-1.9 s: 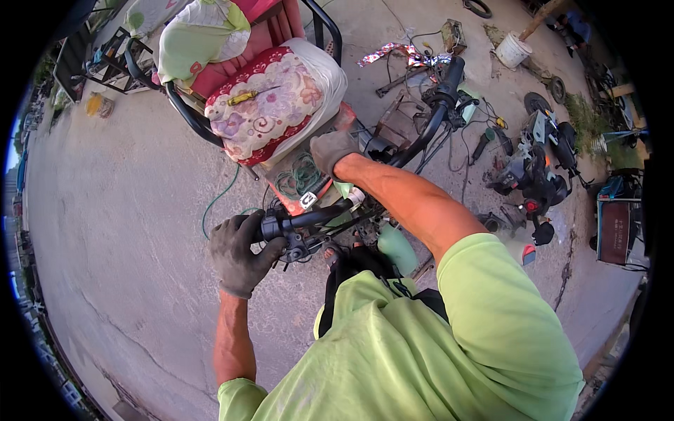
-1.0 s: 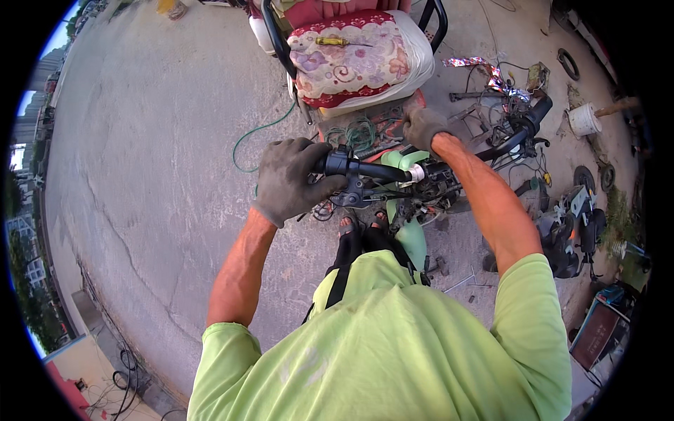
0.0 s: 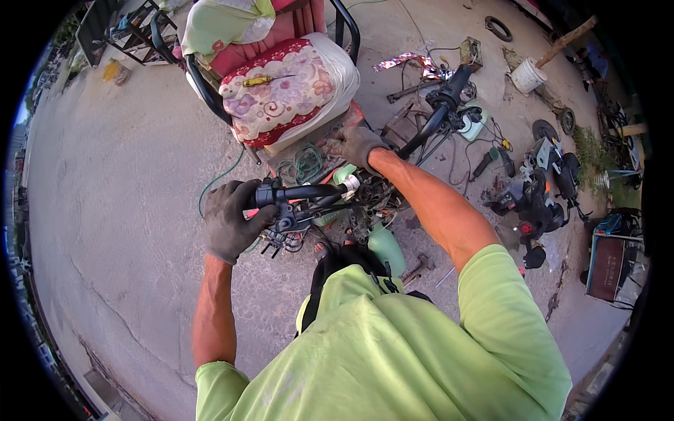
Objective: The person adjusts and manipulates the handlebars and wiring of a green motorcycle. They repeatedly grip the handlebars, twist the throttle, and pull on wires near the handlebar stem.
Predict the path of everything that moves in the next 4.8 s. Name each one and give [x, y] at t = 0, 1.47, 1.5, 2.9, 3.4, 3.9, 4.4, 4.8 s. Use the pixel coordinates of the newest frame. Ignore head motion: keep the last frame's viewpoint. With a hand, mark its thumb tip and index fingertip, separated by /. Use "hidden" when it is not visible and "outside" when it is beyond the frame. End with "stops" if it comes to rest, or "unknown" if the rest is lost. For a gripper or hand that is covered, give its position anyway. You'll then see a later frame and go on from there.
right hand: [330, 143]/[339, 143] [391, 159]/[399, 157] [393, 157]/[400, 156] [378, 154]/[395, 158] [375, 154]/[379, 157] [368, 145]/[378, 160] [372, 139]/[377, 159] [374, 137]/[374, 155]

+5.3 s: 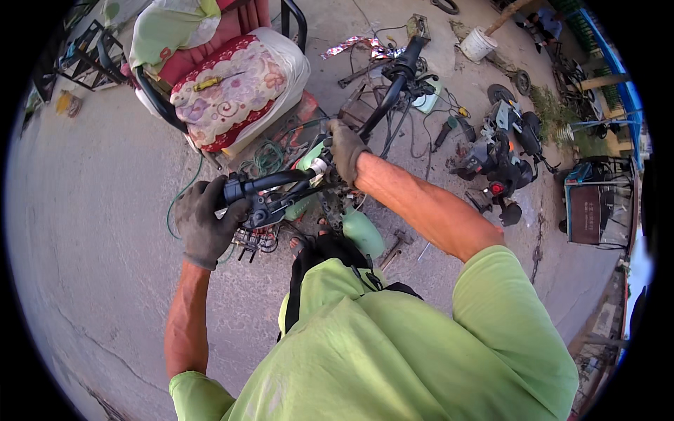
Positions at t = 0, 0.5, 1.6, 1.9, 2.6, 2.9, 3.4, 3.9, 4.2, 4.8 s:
black and green front panel: hidden hidden [336, 193] [336, 193] [336, 193] [336, 193] [336, 193] [343, 191] [334, 194] [312, 195]
left hand: [247, 203]/[224, 180] [246, 203]/[224, 180] [248, 195]/[226, 175] [239, 195]/[223, 176] [303, 213]/[300, 191] [317, 256]/[310, 246] [318, 198]/[313, 187] [347, 190]/[343, 183] [324, 190]/[319, 186] [283, 185]/[282, 173]
right hand: [326, 119]/[327, 138] [322, 121]/[312, 139] [379, 152]/[364, 160] [417, 290]/[411, 295] [432, 313]/[426, 317] [429, 323]/[424, 327] [430, 321]/[424, 325] [426, 319]/[422, 323] [444, 299]/[439, 303] [470, 283]/[466, 288]

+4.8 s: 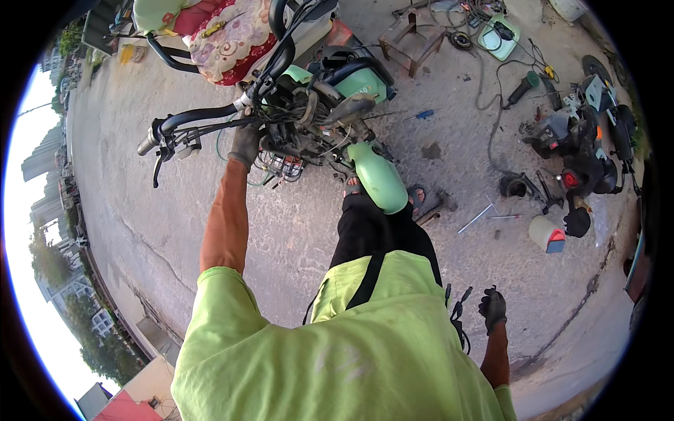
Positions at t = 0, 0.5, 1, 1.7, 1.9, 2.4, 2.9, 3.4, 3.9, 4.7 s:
small metal bolt: [493, 287] [488, 286] [457, 297] [413, 180] [396, 153] [374, 161] [381, 152] [389, 143] [398, 134] hidden
black and green front panel: [307, 128] [303, 127] [319, 124] [317, 122] [313, 124] [315, 114] [320, 110] [320, 114] [324, 113] [328, 106]
left hand: [259, 117]/[261, 106] [257, 103]/[259, 92] [270, 102]/[274, 90] [260, 90]/[275, 83] [257, 90]/[274, 82] [252, 94]/[270, 75] [229, 68]/[251, 60] [229, 67]/[249, 59] [245, 66]/[263, 62] [247, 82]/[277, 71]
right hand: [492, 288]/[486, 291] [486, 288]/[481, 290] [454, 298]/[449, 299] [411, 187]/[407, 190] [394, 160]/[392, 163] [371, 166]/[370, 167] [374, 153]/[378, 150] [379, 151]/[381, 150] [400, 140]/[394, 139] [386, 112]/[374, 107]

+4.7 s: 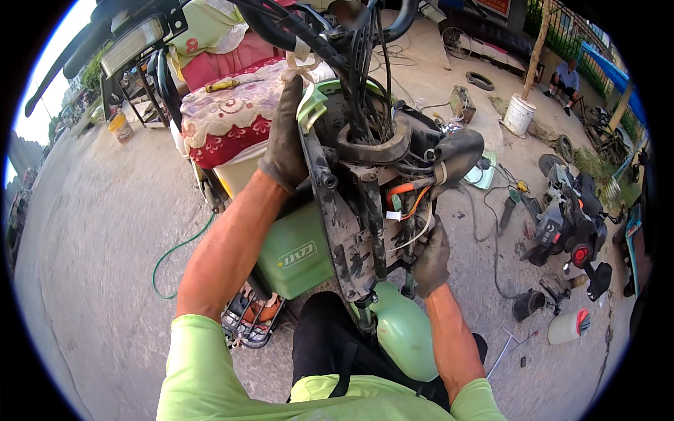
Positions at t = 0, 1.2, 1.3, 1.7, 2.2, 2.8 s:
left hand: [291, 72]/[337, 85] [284, 75]/[336, 79] [281, 78]/[326, 88] stops
right hand: [436, 221]/[418, 217] [431, 218]/[418, 205] [429, 215]/[413, 203] [431, 215]/[415, 203] [423, 221]/[416, 207] [414, 225]/[415, 209]

